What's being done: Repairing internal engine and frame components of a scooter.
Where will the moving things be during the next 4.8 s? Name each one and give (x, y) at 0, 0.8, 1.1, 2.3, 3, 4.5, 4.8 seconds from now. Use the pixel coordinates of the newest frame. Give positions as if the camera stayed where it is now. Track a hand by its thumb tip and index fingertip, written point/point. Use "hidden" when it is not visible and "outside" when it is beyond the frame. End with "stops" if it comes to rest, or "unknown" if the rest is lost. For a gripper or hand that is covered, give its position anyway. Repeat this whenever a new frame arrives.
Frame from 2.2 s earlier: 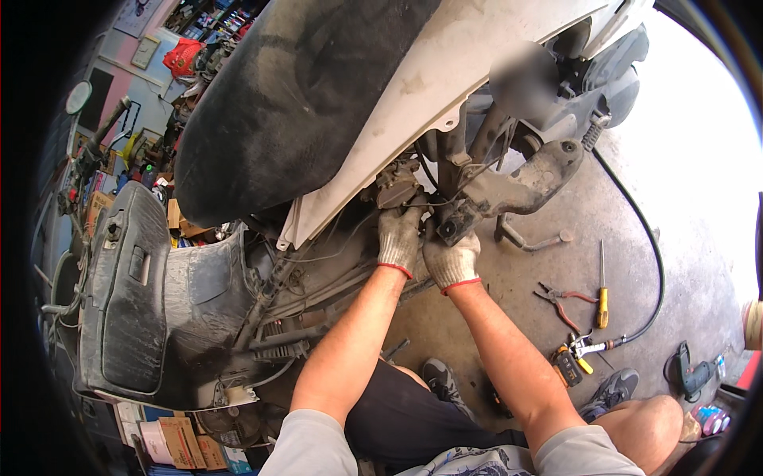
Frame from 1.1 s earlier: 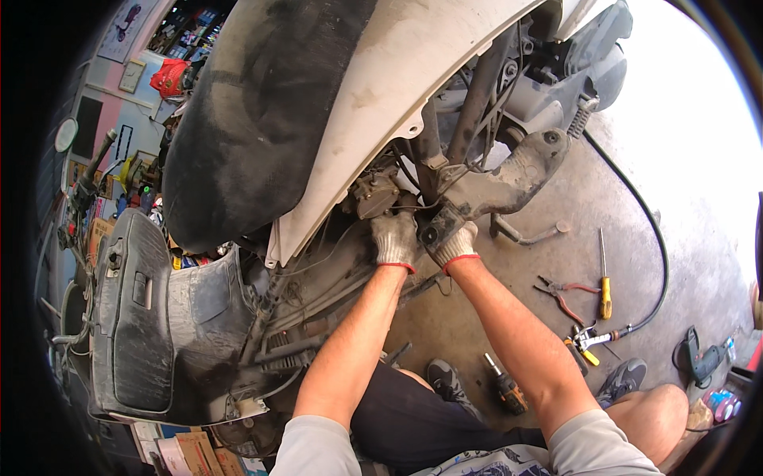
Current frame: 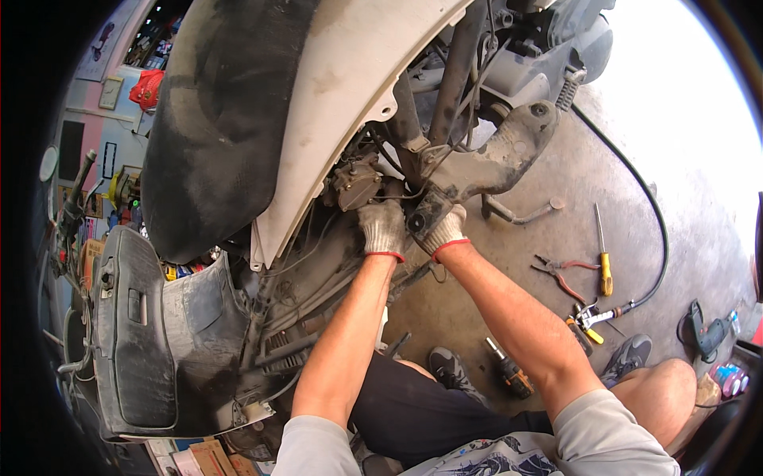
black ignition cable: hidden (391, 202) (398, 194) (397, 196) (399, 193) stops
left hand: (390, 181)/(376, 186) (414, 200)/(413, 194) (395, 211)/(405, 214) (400, 227)/(402, 226) (398, 222)/(400, 223) (391, 218)/(393, 222) (395, 202)/(400, 205)
right hand: (406, 205)/(412, 182) (426, 218)/(435, 201) (420, 229)/(430, 212) (408, 228)/(412, 218) (416, 226)/(412, 213) (407, 225)/(406, 214) (415, 220)/(421, 214)

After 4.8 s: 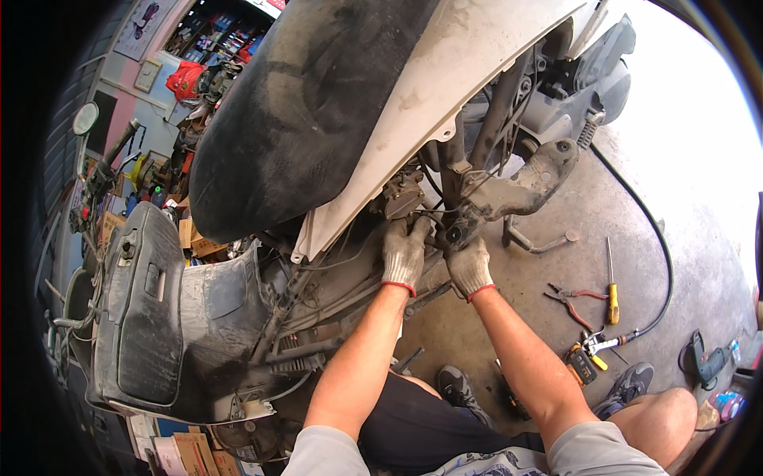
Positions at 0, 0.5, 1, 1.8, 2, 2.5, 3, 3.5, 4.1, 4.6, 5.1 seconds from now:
left hand: (428, 219)/(432, 222) (438, 212)/(437, 209) (436, 210)/(432, 209) (433, 207)/(428, 203) (436, 209)/(432, 205) (430, 203)/(421, 194) (439, 205)/(434, 197) (430, 200)/(421, 191) (426, 200)/(419, 192) (427, 204)/(423, 197) (432, 203)/(427, 196)
right hand: (443, 238)/(448, 234) (441, 232)/(446, 221) (442, 235)/(446, 227) (439, 237)/(441, 224) (441, 232)/(445, 218) (436, 240)/(437, 227) (440, 237)/(441, 225) (434, 233)/(435, 218) (435, 237)/(434, 225) (433, 242)/(434, 233) (449, 250)/(452, 236)

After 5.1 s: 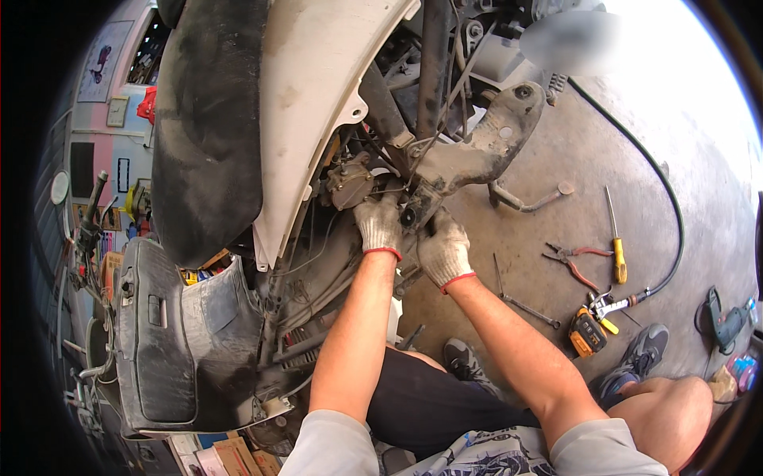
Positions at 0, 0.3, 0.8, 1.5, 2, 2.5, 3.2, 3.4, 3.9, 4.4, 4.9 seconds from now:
black ignition cable: hidden (402, 192) (402, 181) (407, 181) (392, 194) (392, 195) (397, 192) (400, 193) (402, 193) (415, 181) (426, 167)
left hand: (396, 180)/(391, 172) (399, 182)/(389, 175) (405, 183)/(391, 177) (396, 181)/(398, 175) (408, 229)/(412, 229) (407, 230)/(404, 228) (393, 227)/(396, 218) (391, 232)/(393, 221) (395, 239)/(383, 208) (413, 228)/(413, 200) (440, 199)/(435, 192)
right hand: (423, 227)/(426, 210) (416, 234)/(423, 225) (404, 237)/(412, 210) (425, 222)/(430, 214) (455, 224)/(446, 214) (474, 228)/(466, 217) (484, 211)/(478, 199) (452, 196)/(442, 180) (425, 203)/(422, 197) (416, 200)/(416, 199) (461, 169)/(464, 164)

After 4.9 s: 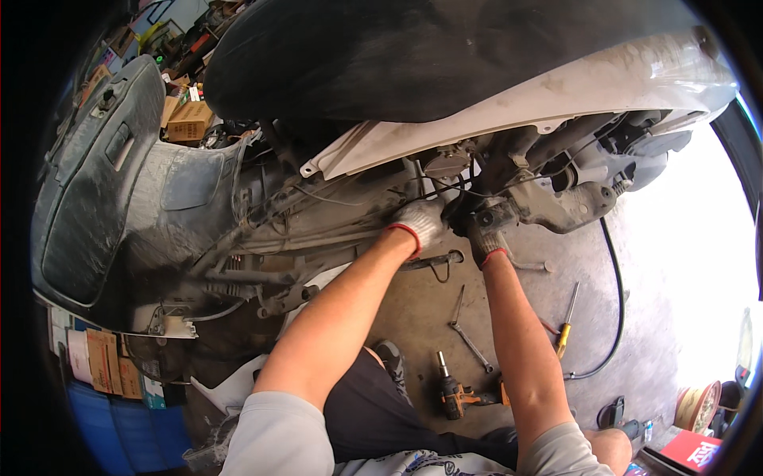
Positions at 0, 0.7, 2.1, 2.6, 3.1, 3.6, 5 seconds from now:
black ignition cable: (448, 189) (407, 197) (407, 198) (408, 199) (410, 195) (408, 202) (418, 199)
left hand: (446, 221)/(440, 213) (396, 240)/(395, 223) (398, 246)/(398, 234) (406, 244)/(404, 233) (406, 244)/(406, 234) (396, 254)/(393, 238) (90, 130)/(88, 128)
right hand: (460, 206)/(461, 203) (444, 231)/(444, 220) (431, 245)/(433, 234) (437, 251)/(437, 241) (435, 257)/(436, 246) (439, 262)/(440, 252) (434, 291)/(435, 283)

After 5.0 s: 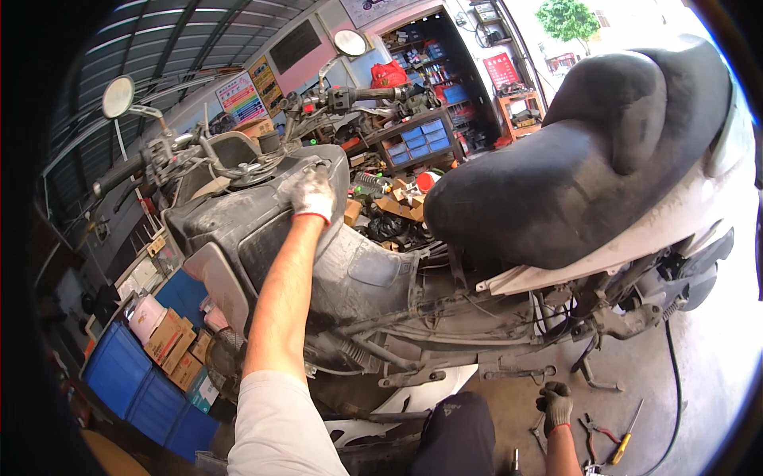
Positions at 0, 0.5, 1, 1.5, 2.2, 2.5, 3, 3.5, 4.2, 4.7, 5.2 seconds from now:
left hand: (328, 181)/(323, 177) (323, 163)/(313, 164) (318, 166)/(311, 162) (315, 171)/(310, 165) (338, 106)/(344, 112) (319, 98)/(325, 112) (327, 100)/(330, 112) (326, 99)/(330, 111) (322, 142)/(314, 126) (323, 172)/(322, 166) (313, 169)/(312, 162)
right hand: (546, 390)/(549, 385) (548, 381)/(547, 383) (540, 390)/(539, 387) (584, 390)/(584, 385) (627, 388)/(628, 383) (621, 367)/(621, 363) (624, 383)/(625, 378) (619, 386)/(620, 382) (618, 390)/(619, 385) stops

